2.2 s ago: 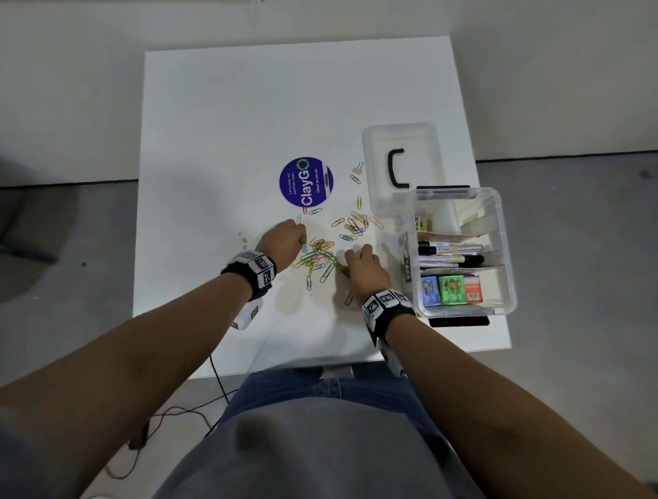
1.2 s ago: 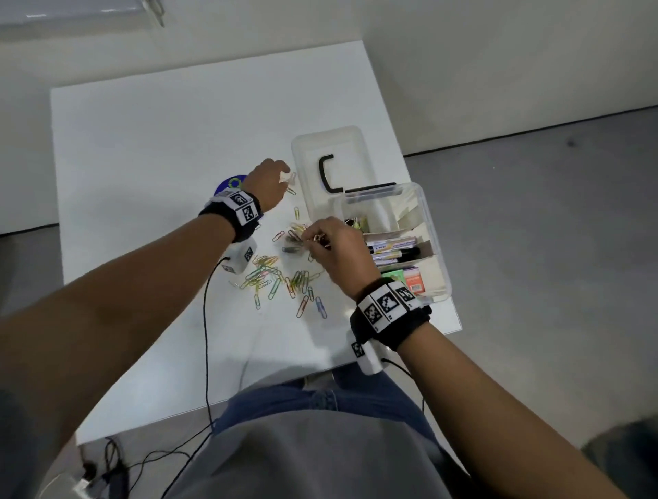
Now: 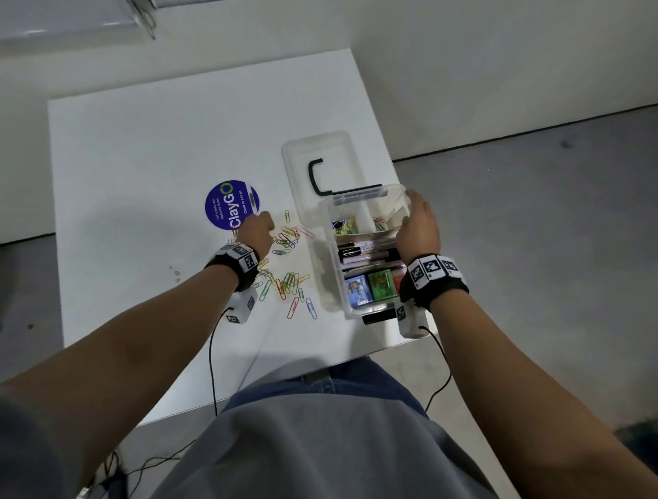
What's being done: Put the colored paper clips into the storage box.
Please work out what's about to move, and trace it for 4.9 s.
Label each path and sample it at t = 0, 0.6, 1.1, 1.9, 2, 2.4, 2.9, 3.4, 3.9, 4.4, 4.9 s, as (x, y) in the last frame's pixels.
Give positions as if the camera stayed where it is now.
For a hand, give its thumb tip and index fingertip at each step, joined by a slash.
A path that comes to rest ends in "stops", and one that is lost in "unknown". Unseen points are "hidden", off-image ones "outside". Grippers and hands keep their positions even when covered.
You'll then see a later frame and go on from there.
bunch of colored paper clips: (284, 270) (284, 270) (284, 270) (269, 280) (271, 274) (275, 270) (350, 207) (391, 204) (278, 281) (270, 279) (271, 281)
left hand: (264, 233)/(268, 226) (301, 208)/(308, 198) (235, 294)/(224, 281) (259, 303)/(254, 258) (256, 292)/(255, 259) (252, 263)/(250, 260) (339, 212)/(338, 207) (385, 204)/(387, 198) (269, 219)/(274, 207) (246, 266)/(251, 240) (259, 305)/(258, 265)
right hand: (412, 224)/(408, 192) (375, 213)/(370, 184) (301, 294)/(307, 287) (274, 287)/(275, 261) (279, 282)/(276, 262) (294, 253)/(285, 249) (359, 203)/(355, 196) (403, 202)/(396, 191) (292, 250)/(285, 239) (294, 264)/(298, 249) (283, 305)/(290, 273)

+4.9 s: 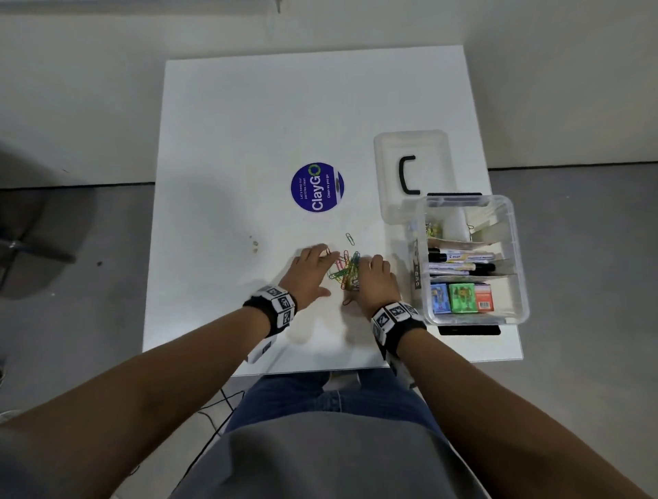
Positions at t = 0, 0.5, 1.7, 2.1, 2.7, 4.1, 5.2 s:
bunch of colored paper clips: (347, 270) (348, 259) hidden (347, 262) (349, 259) (491, 218) (353, 262)
left hand: (329, 290)/(335, 251) (335, 260)/(335, 255) (422, 207)/(430, 196) (321, 290)/(316, 270) (340, 278)/(350, 243) (481, 219)/(478, 213) (342, 267)/(343, 257)
right hand: (353, 295)/(365, 265) (365, 263)/(367, 258) (458, 223)/(449, 206) (366, 300)/(366, 281) (351, 275)/(360, 252) (502, 224)/(499, 215) (359, 271)/(362, 263)

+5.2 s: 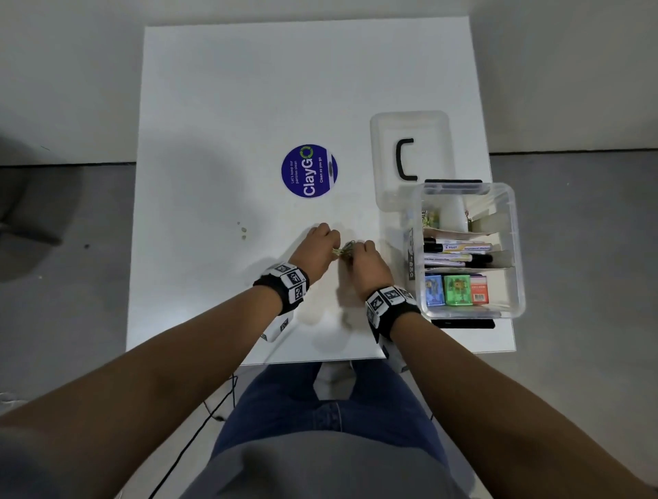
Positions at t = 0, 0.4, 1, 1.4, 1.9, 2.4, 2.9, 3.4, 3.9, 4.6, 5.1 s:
bunch of colored paper clips: (344, 252) (347, 247) (498, 210) (488, 222) (488, 222) (339, 252) (339, 249) (373, 218) (499, 207) (471, 221) (471, 221)
left hand: (333, 257)/(335, 247) (328, 248)/(329, 244) (485, 208)/(486, 201) (412, 181)/(411, 179) (315, 266)/(313, 251) (332, 264)/(336, 239) (327, 249)/(326, 244) (328, 235)/(328, 237) (494, 206)/(492, 206) (357, 222)/(361, 220) (353, 238)/(351, 233)
right hand: (351, 261)/(355, 252) (363, 253)/(362, 251) (500, 216)/(493, 210) (421, 213)/(422, 215) (359, 273)/(358, 258) (342, 263)/(352, 239) (353, 257)/(350, 245) (375, 225)/(374, 224) (505, 222)/(497, 211) (366, 268)/(365, 259) (371, 267)/(367, 258)

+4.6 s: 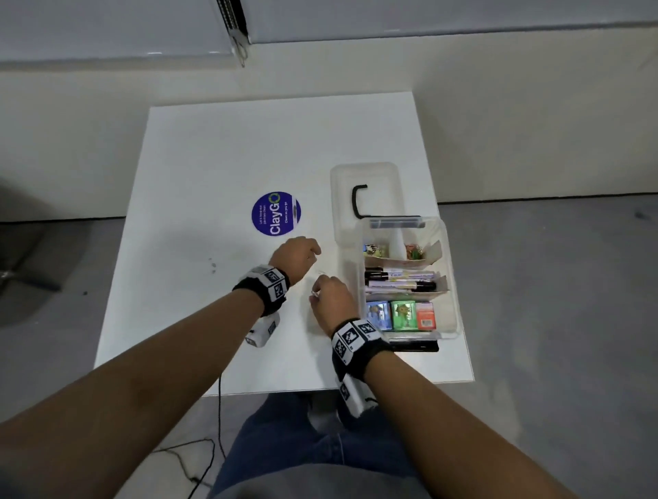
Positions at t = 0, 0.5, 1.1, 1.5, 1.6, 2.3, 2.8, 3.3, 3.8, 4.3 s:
clear plastic storage box: (406, 279) (406, 279) (406, 279) (406, 284) (403, 288) (304, 275) (305, 264) (288, 272) stops
clear lid with black handle: (367, 201) (367, 201) (367, 201) (367, 201) (367, 201) (367, 201) (391, 202) (324, 240) (302, 256) (297, 253)
left hand: (311, 254)/(317, 252) (312, 270)/(312, 265) (390, 221)/(389, 222) (418, 225)/(446, 224) (418, 232)/(450, 234) (277, 231)/(283, 228) (282, 219)/(287, 210) (271, 212)/(271, 204) (248, 234)/(235, 226) (249, 239)/(242, 244)
right hand: (317, 294)/(317, 287) (327, 296)/(326, 288) (421, 237)/(414, 232) (451, 276)/(454, 280) (445, 278)/(445, 286) (381, 236)/(379, 226) (386, 236)/(386, 223) (283, 252)/(290, 243) (335, 266)/(347, 237) (326, 252)/(348, 249)

